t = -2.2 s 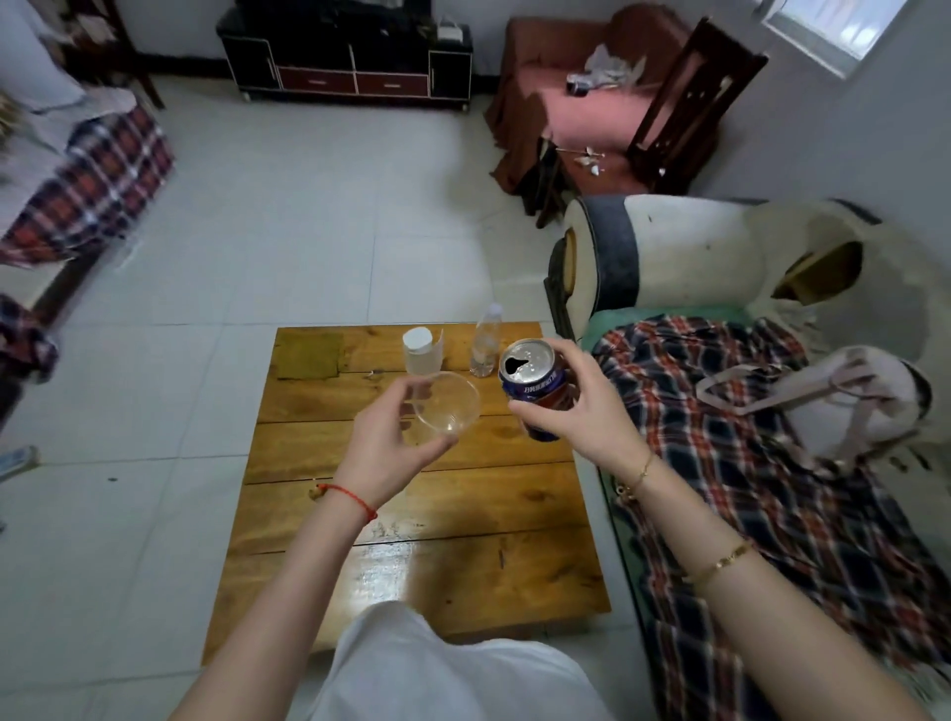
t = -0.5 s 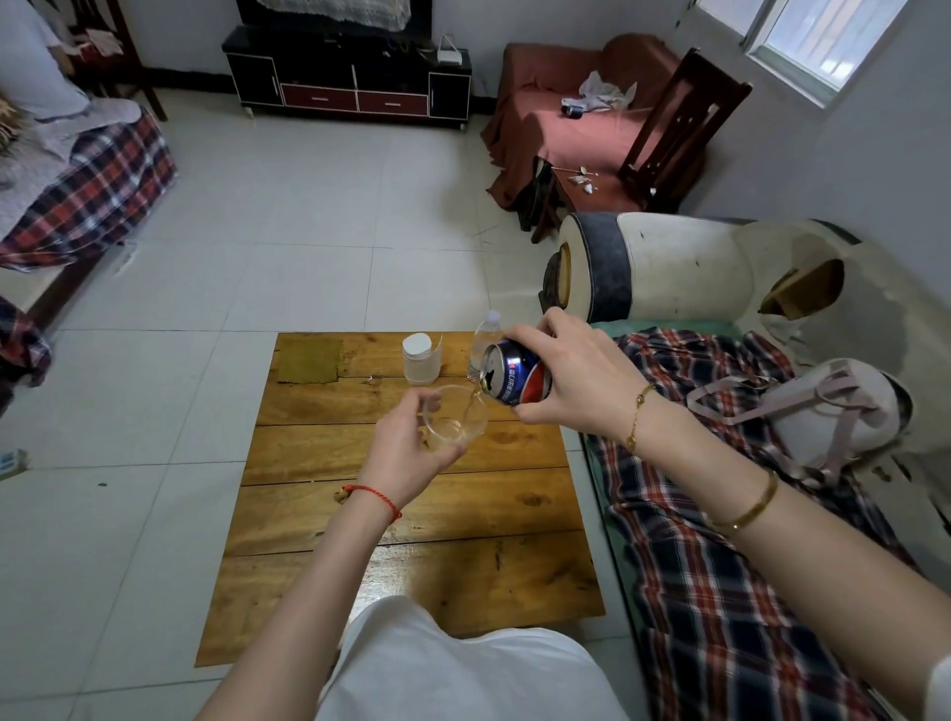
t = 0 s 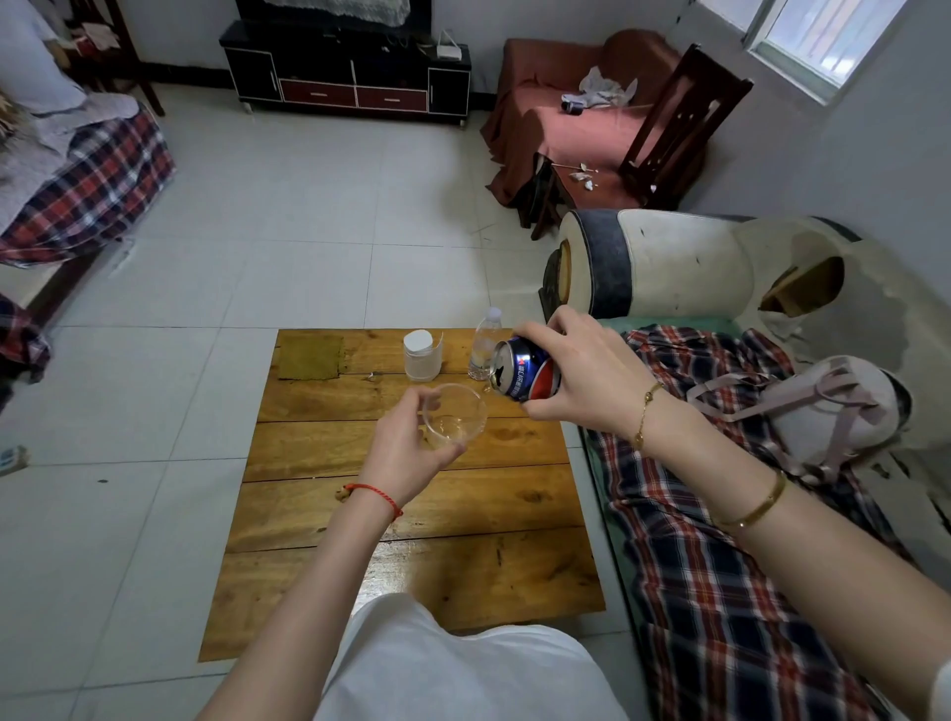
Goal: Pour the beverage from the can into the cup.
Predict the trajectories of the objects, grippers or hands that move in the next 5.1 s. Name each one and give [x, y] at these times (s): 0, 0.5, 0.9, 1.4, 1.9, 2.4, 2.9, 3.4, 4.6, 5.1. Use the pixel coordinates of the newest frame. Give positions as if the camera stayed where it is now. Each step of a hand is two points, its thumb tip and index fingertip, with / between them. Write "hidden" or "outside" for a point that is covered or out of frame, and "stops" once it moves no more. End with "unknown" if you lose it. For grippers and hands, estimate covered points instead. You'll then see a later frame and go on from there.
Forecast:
blue Pepsi can: [525, 370] [515, 373] [511, 375] [510, 377] [510, 380] [510, 381] [510, 386] [509, 390] [505, 384] [499, 376]
clear plastic cup: [452, 416] [448, 417] [451, 420] [452, 424] [453, 427] stops
left hand: [469, 444]/[440, 394] [466, 447]/[437, 395] [469, 450]/[440, 398] [470, 451]/[441, 400] [469, 458]/[440, 407] [469, 461]/[438, 408] [469, 465]/[440, 413] [469, 467]/[440, 416] [471, 469]/[442, 417] [469, 460]/[440, 409]
right hand: [516, 402]/[511, 330] [505, 405]/[502, 333] [503, 409]/[498, 333] [505, 407]/[498, 333] [506, 410]/[497, 333] [508, 413]/[497, 334] [507, 414]/[496, 336] [506, 419]/[494, 338] [509, 410]/[491, 330] [502, 402]/[484, 325]

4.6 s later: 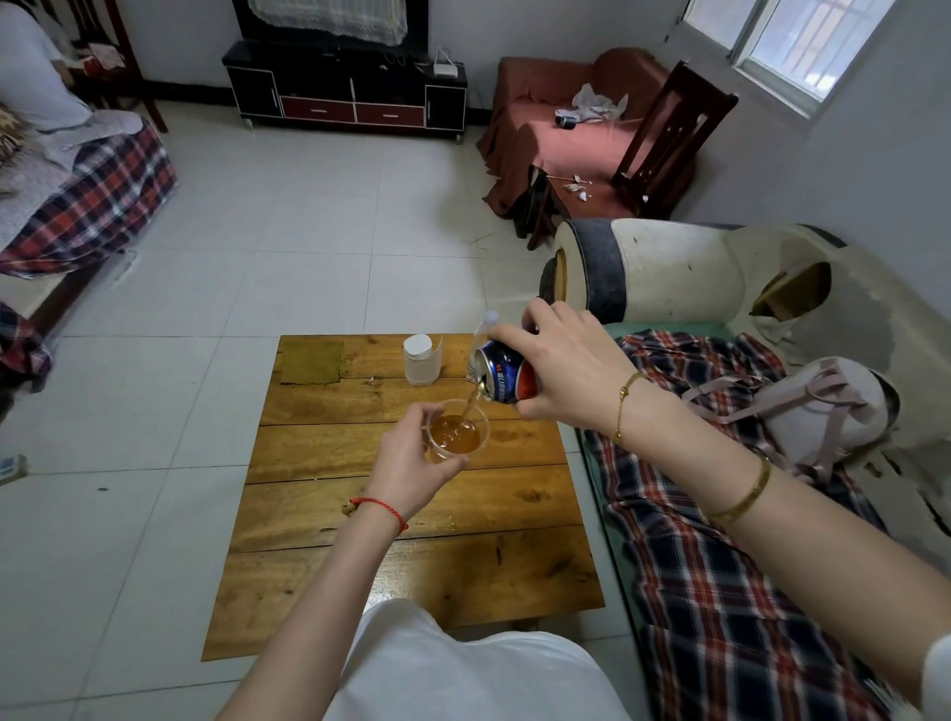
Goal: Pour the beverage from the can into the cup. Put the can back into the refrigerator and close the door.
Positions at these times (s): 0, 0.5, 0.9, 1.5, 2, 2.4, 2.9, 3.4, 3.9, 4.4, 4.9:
blue Pepsi can: [504, 373] [497, 366] [494, 361] [498, 430] [497, 477] [491, 486] [494, 491] [462, 491] [380, 526] outside outside
clear plastic cup: [456, 431] [453, 425] [441, 408] [390, 439] [397, 489] [396, 508] [399, 512] [399, 512] [399, 512] [399, 512] hidden
left hand: [471, 458]/[443, 409] [469, 450]/[442, 402] [457, 433]/[431, 389] [410, 454]/[384, 424] [412, 501]/[389, 477] [414, 520]/[388, 497] [416, 536]/[375, 506] [412, 519]/[418, 528] [357, 550]/[381, 555] outside outside
right hand: [507, 397]/[489, 322] [501, 391]/[483, 318] [482, 393]/[482, 328] [479, 444]/[501, 415] [482, 488]/[503, 468] [474, 494]/[497, 475] [484, 506]/[502, 482] [452, 512]/[470, 472] [383, 554]/[377, 494] outside outside

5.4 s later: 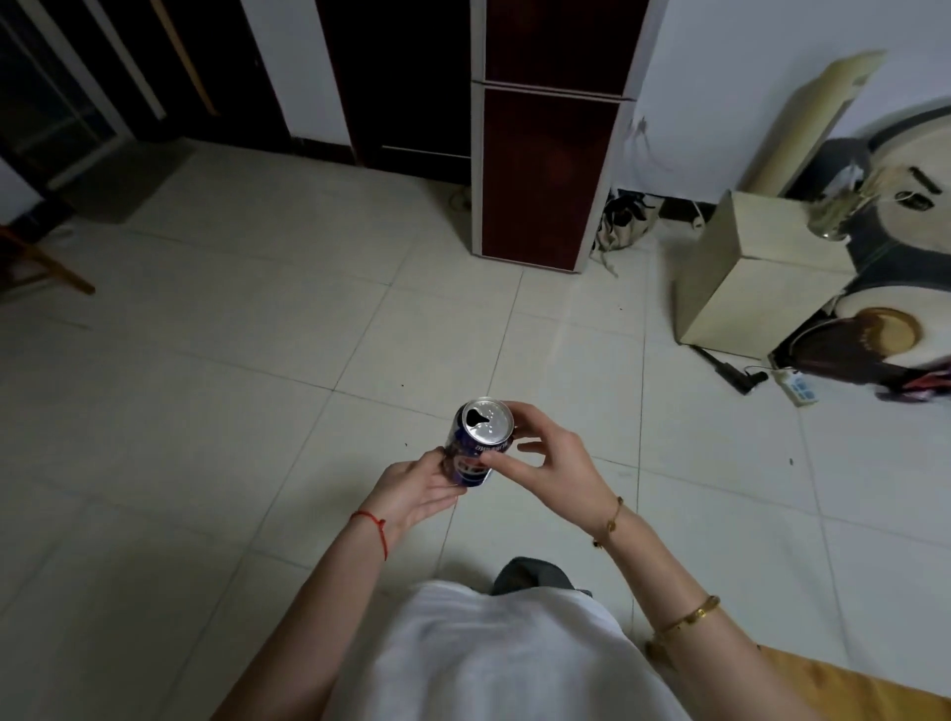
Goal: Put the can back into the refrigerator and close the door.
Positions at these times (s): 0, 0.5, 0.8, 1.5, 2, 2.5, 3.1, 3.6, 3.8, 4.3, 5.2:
blue Pepsi can: [478, 442] [421, 261] [396, 168] [341, 64] [369, 30] outside outside outside outside outside outside
maroon upper refrigerator door: [562, 42] [562, 42] [562, 42] [562, 42] [562, 42] [562, 42] [562, 42] outside outside outside outside
left hand: [446, 449]/[460, 469] [406, 295]/[419, 309] [384, 210]/[396, 223] [338, 106]/[349, 126] [366, 68]/[375, 85] [414, 22]/[412, 5] outside outside outside outside outside
right hand: [481, 455]/[491, 408] [427, 272]/[433, 247] [402, 181]/[405, 162] [347, 76]/[355, 65] [372, 39]/[385, 35] outside outside outside outside outside outside

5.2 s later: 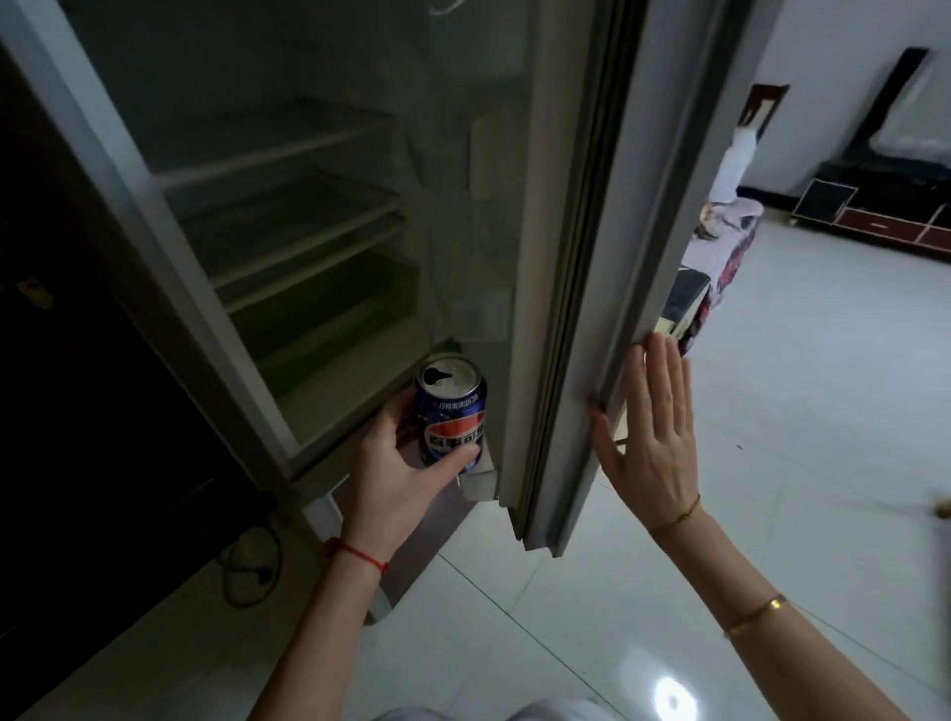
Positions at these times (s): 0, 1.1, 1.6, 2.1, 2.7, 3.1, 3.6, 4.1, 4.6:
blue Pepsi can: [450, 412] [821, 303] [822, 227] [819, 111] [753, 129] [764, 127] [828, 132] stops
maroon upper refrigerator door: [572, 253] [614, 189] [598, 169] [589, 155] [589, 157] [587, 158] [601, 150] [652, 159] [733, 180]
left hand: [474, 454]/[434, 391] [758, 357]/[725, 305] [773, 279]/[731, 240] [769, 168]/[743, 129] [722, 177]/[696, 147] [722, 179]/[696, 147] [745, 192]/[717, 163] [793, 246]/[766, 212] [816, 295]/[790, 263]
right hand: [596, 403]/[643, 349] [815, 261]/[850, 217] [819, 203]/[831, 183] [820, 165]/[806, 161] [809, 151]/[790, 152] [812, 153]/[789, 153] [823, 160]/[796, 158] [841, 198]/[827, 178] [866, 259]/[854, 219]

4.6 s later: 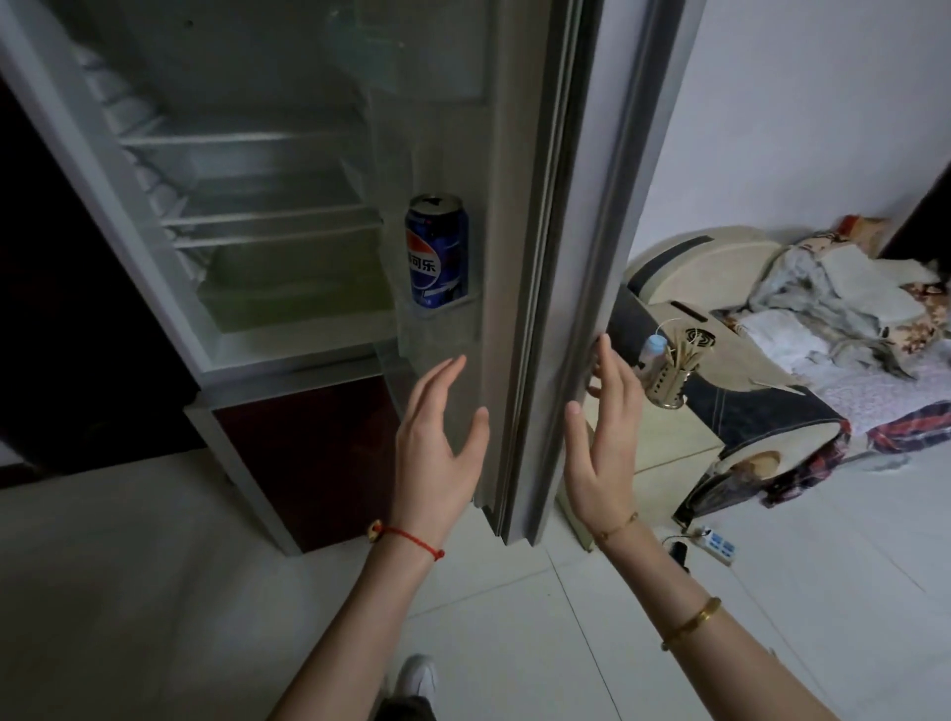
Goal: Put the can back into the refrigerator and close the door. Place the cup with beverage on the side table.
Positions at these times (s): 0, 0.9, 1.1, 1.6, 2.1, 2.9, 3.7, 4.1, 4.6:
maroon upper refrigerator door: [528, 253] [159, 225] [98, 197] [20, 166] [51, 141] [95, 115] [73, 198] stops
left hand: [480, 409]/[462, 357] [224, 418]/[183, 372] [159, 400]/[118, 355] [81, 364]/[56, 323] [68, 314]/[39, 275] [89, 274]/[67, 241] [70, 337]/[79, 300] [99, 419]/[132, 392] [150, 651]/[197, 635]
right hand: [576, 397]/[608, 342] [253, 407]/[240, 347] [179, 386]/[171, 324] [80, 325]/[72, 268] [71, 284]/[58, 234] [94, 252]/[86, 210] [106, 335]/[141, 305] [127, 450]/[182, 424] outside

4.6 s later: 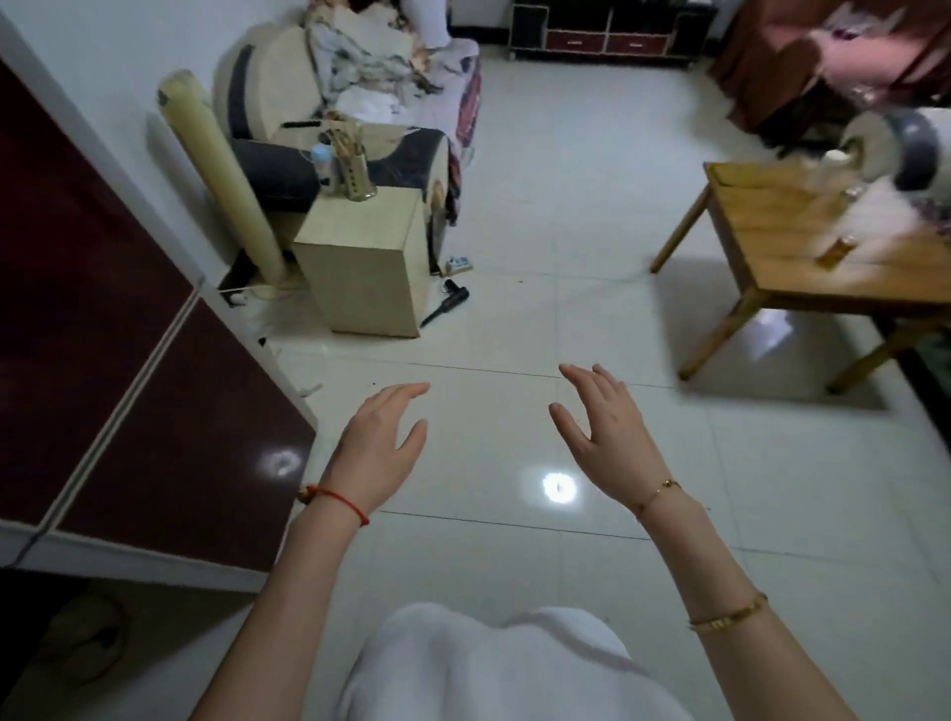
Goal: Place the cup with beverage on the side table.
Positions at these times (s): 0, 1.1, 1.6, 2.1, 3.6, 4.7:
clear plastic cup: [838, 251] [838, 251] [838, 251] [838, 251] [838, 251] [853, 239]
left hand: [420, 421]/[427, 387] [879, 306]/[890, 282] outside outside [894, 201]/[878, 183] [876, 233]/[859, 222]
right hand: [556, 405]/[564, 366] outside outside outside [940, 200]/[926, 206] [863, 248]/[854, 252]

